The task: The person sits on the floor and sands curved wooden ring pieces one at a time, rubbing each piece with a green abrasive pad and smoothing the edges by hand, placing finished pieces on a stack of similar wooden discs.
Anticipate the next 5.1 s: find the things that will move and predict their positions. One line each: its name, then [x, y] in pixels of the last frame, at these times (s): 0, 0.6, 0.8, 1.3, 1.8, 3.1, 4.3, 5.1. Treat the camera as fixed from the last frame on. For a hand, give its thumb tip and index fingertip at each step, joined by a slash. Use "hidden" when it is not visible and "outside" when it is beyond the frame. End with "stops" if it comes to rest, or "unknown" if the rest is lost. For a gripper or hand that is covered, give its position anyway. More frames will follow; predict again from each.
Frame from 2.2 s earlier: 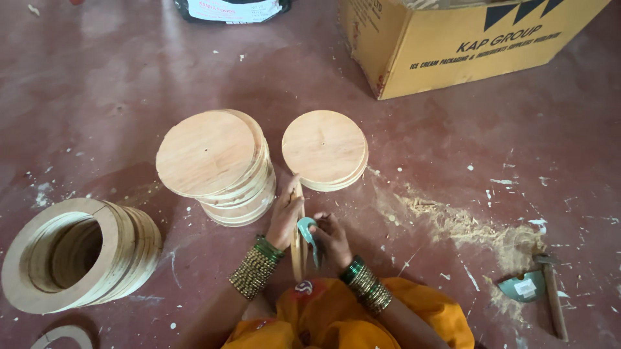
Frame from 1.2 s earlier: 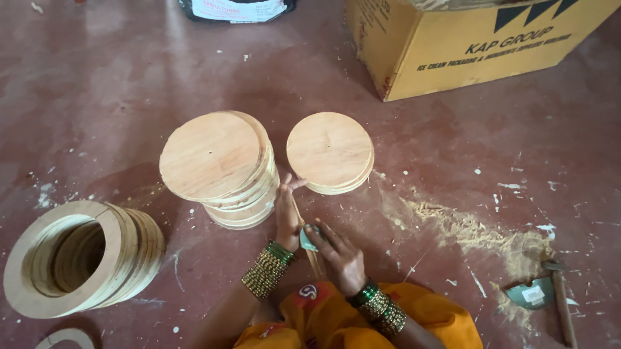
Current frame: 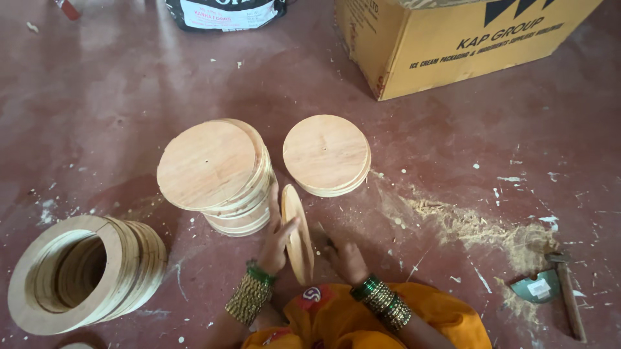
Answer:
round wooden disc: [298, 234] [299, 230] [304, 229] [323, 259] [332, 260] [331, 253] [341, 259] [328, 248]
green half-round abrasive pad: [322, 238] [312, 245] [330, 219] [345, 211] [343, 215] [322, 238] [341, 233] [336, 245]
left hand: [291, 218]/[284, 192] [295, 225]/[286, 191] [301, 233]/[293, 198] [320, 248]/[315, 211] [327, 260]/[327, 226] [324, 250]/[323, 212] [338, 258]/[334, 220] [327, 245]/[327, 223]
right hand: [325, 245]/[321, 224] [312, 249]/[305, 231] [326, 227]/[322, 217] [345, 211]/[350, 195] [347, 218]/[345, 202] [335, 246]/[325, 224] [353, 251]/[345, 224] [339, 259]/[344, 245]

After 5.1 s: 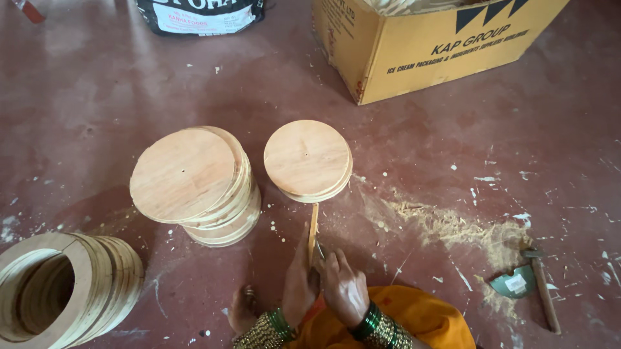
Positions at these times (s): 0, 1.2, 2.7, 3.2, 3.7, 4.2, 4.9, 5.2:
round wooden disc: [312, 254] [315, 248] [306, 244] [305, 248] [307, 246] [298, 250] [291, 249] [291, 249]
green half-round abrasive pad: [320, 251] [321, 242] [344, 219] [341, 213] [338, 205] [320, 223] [328, 221] [326, 222]
left hand: [312, 251]/[311, 228] [311, 244]/[316, 223] [304, 253]/[304, 223] [301, 253]/[298, 224] [302, 250]/[302, 229] [304, 240]/[299, 224] [301, 231]/[298, 223] [298, 224]/[294, 224]
right hand: [324, 265]/[329, 251] [325, 259]/[323, 249] [352, 218]/[355, 221] [345, 212]/[343, 201] [342, 206]/[344, 187] [328, 223]/[327, 212] [333, 222]/[334, 205] [334, 224]/[332, 215]

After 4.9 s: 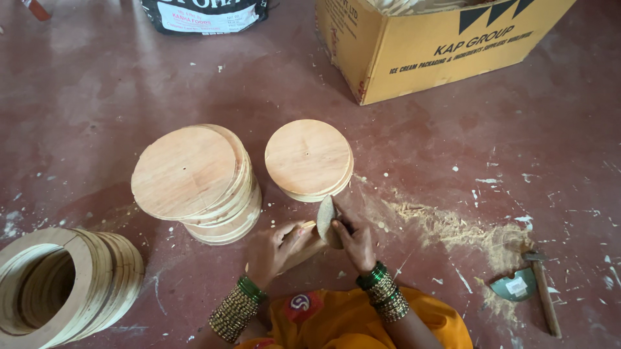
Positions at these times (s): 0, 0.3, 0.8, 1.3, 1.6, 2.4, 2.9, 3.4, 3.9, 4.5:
round wooden disc: [291, 248] [291, 248] [294, 249] [293, 251] [294, 249] [292, 244] [292, 245] [293, 247] [308, 245] [312, 240]
green half-round abrasive pad: [328, 221] [327, 222] [327, 223] [329, 221] [330, 221] [325, 224] [326, 223] [325, 224] [340, 216] [350, 216]
left hand: [301, 230]/[299, 223] [298, 224]/[294, 223] [297, 232]/[302, 220] [296, 235]/[305, 216] [294, 228]/[308, 215] [283, 219]/[282, 207] [288, 224]/[284, 219] [286, 222]/[287, 207] [310, 248]/[312, 216] [311, 240]/[306, 226]
right hand: [334, 222]/[334, 205] [334, 224]/[333, 215] [332, 221]/[332, 210] [335, 220]/[337, 201] [335, 221]/[337, 198] [331, 221]/[328, 227] [331, 220]/[328, 219] [331, 221]/[328, 222] [345, 216]/[347, 197] [347, 214]/[350, 204]

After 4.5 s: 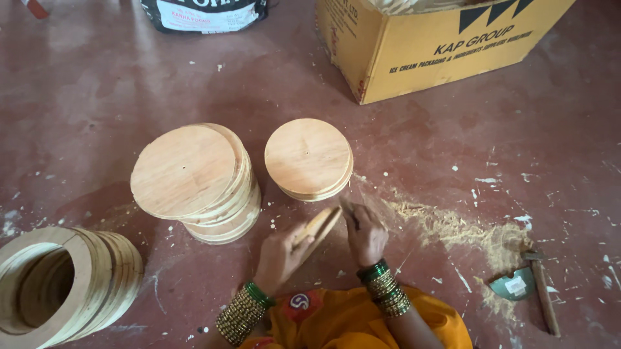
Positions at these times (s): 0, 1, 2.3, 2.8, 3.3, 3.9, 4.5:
round wooden disc: [311, 239] [307, 244] [312, 247] [311, 243] [313, 259] [312, 248] [297, 233]
green half-round abrasive pad: [349, 215] [320, 213] [326, 223] [313, 235] [330, 230] [332, 216] [325, 231]
left hand: [311, 239]/[305, 226] [307, 245]/[309, 227] [315, 259]/[316, 236] [312, 262]/[313, 233] [321, 271]/[306, 236] [318, 263]/[324, 228] [312, 235]/[294, 202]
right hand: [346, 213]/[349, 204] [338, 226]/[318, 200] [340, 237]/[326, 211] [328, 245]/[323, 217] [327, 242]/[322, 220] [343, 229]/[333, 202] [323, 240]/[314, 232]

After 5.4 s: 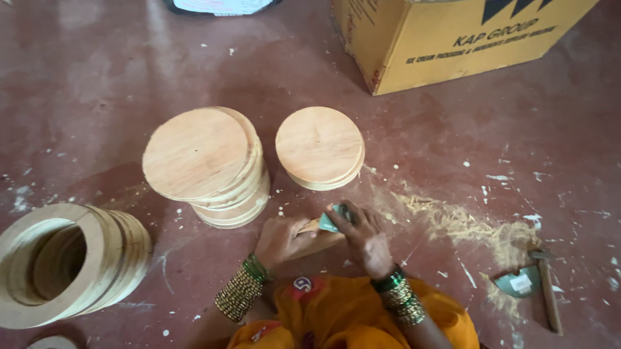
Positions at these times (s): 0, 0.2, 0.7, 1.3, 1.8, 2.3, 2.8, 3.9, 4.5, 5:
round wooden disc: [310, 238] [309, 236] [316, 235] [316, 231] [318, 238] [328, 238] [320, 239] [316, 242] [328, 258] [320, 243]
green half-round abrasive pad: [334, 218] [334, 215] [337, 211] [352, 208] [347, 210] [371, 210] [339, 218] [338, 218] [341, 224] [347, 213]
left hand: [313, 234]/[305, 227] [319, 230]/[310, 222] [327, 236]/[329, 223] [304, 237]/[300, 220] [318, 249]/[315, 235] [316, 248]/[322, 228] [317, 247]/[310, 241] [316, 251]/[308, 247] [328, 260]/[329, 255] [320, 250]/[316, 242]
right hand: [351, 234]/[329, 205] [347, 231]/[328, 207] [339, 225]/[332, 201] [360, 217]/[347, 196] [350, 219]/[349, 200] [377, 203]/[362, 186] [350, 214]/[348, 211] [356, 209]/[347, 212] stops

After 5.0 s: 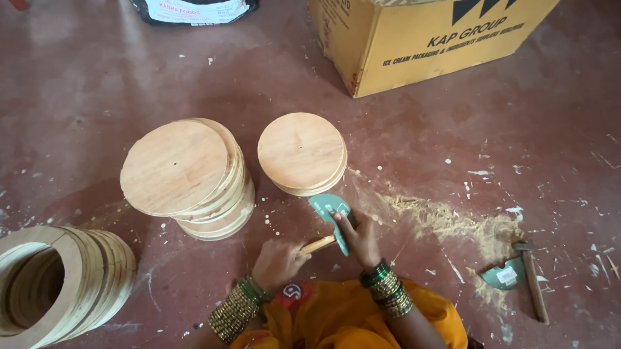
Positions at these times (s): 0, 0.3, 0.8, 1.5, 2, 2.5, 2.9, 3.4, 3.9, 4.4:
round wooden disc: [309, 248] [319, 251] [309, 245] [304, 239] [283, 235] [276, 236] [284, 231] [282, 230] [271, 225] [294, 242]
green half-round abrasive pad: [334, 216] [339, 211] [337, 207] [350, 202] [335, 210] [323, 221] [338, 204] [327, 219] [313, 224] [338, 210]
left hand: [309, 255]/[305, 247] [312, 258]/[305, 255] [306, 254]/[303, 243] [287, 246]/[280, 230] [285, 248]/[294, 232] [283, 248]/[292, 229] [284, 245]/[291, 226] [265, 216]/[274, 203] [275, 240]/[264, 211] [298, 249]/[291, 214]
right hand: [338, 212]/[335, 216] [348, 202]/[342, 211] [341, 204]/[335, 205] [360, 201]/[352, 202] [343, 208]/[334, 205] [327, 210]/[320, 214] [343, 202]/[340, 206] [322, 227]/[321, 226] [309, 233]/[306, 231] [333, 216]/[330, 213]

